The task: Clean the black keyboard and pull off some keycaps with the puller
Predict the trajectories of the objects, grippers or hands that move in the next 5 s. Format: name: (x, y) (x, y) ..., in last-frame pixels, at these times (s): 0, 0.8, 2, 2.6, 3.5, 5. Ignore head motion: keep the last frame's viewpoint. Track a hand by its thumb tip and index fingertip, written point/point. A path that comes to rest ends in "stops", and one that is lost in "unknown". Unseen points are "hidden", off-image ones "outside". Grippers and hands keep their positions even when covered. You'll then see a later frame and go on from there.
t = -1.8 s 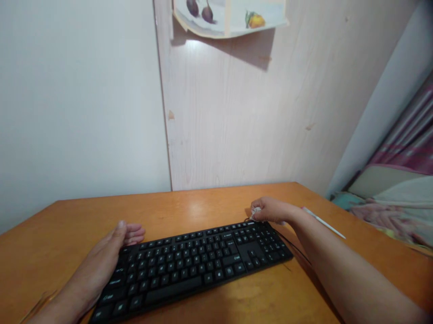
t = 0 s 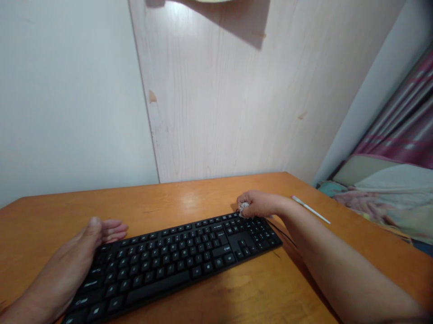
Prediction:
crumpled white cleaning wipe: (243, 208) (251, 203) (251, 202) (241, 210) stops
right hand: (247, 216)/(244, 215) (252, 212)/(250, 208) (250, 210)/(251, 208) (242, 217)/(239, 215) stops

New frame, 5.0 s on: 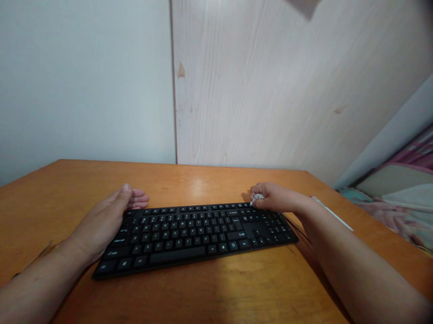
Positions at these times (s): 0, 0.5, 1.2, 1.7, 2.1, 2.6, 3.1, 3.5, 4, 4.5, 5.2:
crumpled white cleaning wipe: (257, 198) (253, 196) (252, 196) (254, 196) (245, 199) (244, 201) (248, 195) (244, 199) (244, 202) (250, 200) (256, 197)
right hand: (258, 206)/(256, 205) (250, 203)/(248, 203) (249, 203)/(248, 203) (250, 202)/(250, 203) (243, 205)/(242, 207) (242, 206)/(241, 207) (243, 200)/(243, 202) (242, 204)/(241, 205) (242, 207)/(240, 206) (249, 207)/(246, 205) (254, 206)/(251, 203)

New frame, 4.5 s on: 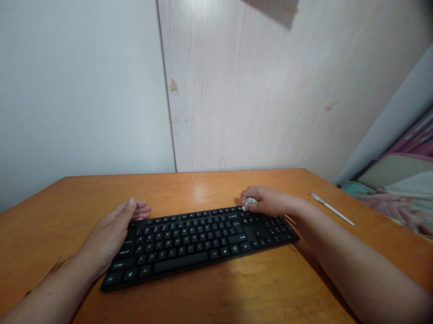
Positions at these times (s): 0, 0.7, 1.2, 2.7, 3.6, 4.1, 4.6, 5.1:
crumpled white cleaning wipe: (250, 202) (255, 199) (255, 197) (237, 199) (236, 201) (236, 198) (229, 203) (230, 199)
right hand: (249, 209)/(245, 208) (254, 208)/(250, 205) (255, 205)/(252, 203) (235, 207)/(234, 207) (236, 210)/(235, 209) (235, 205)/(236, 205) (230, 211)/(228, 212) (225, 207)/(226, 209)

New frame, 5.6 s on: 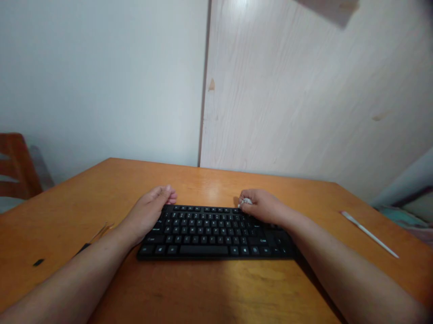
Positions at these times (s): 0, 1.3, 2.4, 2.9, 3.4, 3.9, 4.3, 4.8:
crumpled white cleaning wipe: (246, 202) (258, 204) (253, 204) (262, 204) (256, 193) (236, 213) (235, 214) (231, 220)
left hand: (171, 187)/(176, 195) (171, 188)/(175, 195) (171, 188)/(175, 196) (171, 188)/(175, 196) (177, 187)/(177, 189) (225, 221)/(218, 224) (216, 212)/(214, 225) (216, 213)/(208, 227)
right hand: (244, 206)/(245, 209) (260, 213)/(260, 212) (256, 212)/(255, 213) (264, 212)/(263, 212) (248, 199)/(246, 197) (227, 221)/(226, 212) (227, 212)/(221, 213) (224, 226)/(216, 219)

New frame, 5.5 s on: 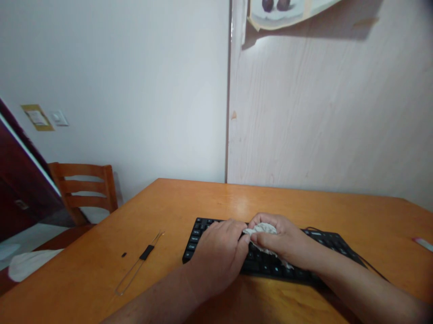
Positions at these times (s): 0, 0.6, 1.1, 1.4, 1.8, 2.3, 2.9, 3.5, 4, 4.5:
crumpled white cleaning wipe: (262, 230) (274, 218) (269, 219) (268, 221) (260, 216) (237, 213) (220, 210) (207, 209) (209, 211) (206, 217)
left hand: (248, 238)/(251, 240) (223, 210)/(221, 221) (204, 203)/(206, 212) (204, 202)/(207, 211) (199, 199)/(205, 210) (198, 199)/(205, 210) (193, 197)/(204, 207) (189, 197)/(200, 204) stops
right hand: (252, 237)/(252, 236) (263, 222)/(262, 224) (262, 223)/(260, 225) (265, 226)/(263, 228) (256, 223)/(257, 226) (236, 221)/(236, 223) (220, 219)/(218, 221) (203, 218)/(205, 221) (209, 219)/(209, 221) (207, 222)/(207, 224)

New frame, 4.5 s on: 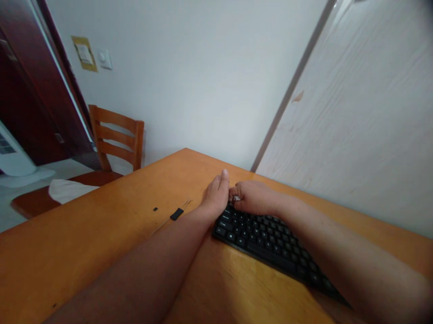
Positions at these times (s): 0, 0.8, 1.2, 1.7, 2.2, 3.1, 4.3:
crumpled white cleaning wipe: (236, 198) (256, 213) (274, 220) (293, 228) (308, 233) (296, 219) (297, 225)
right hand: (238, 203)/(235, 205) (259, 215)/(259, 217) (274, 221)/(272, 222) (291, 230)/(288, 230) (308, 235)/(305, 236) (296, 222)/(288, 222) (298, 228)/(291, 227)

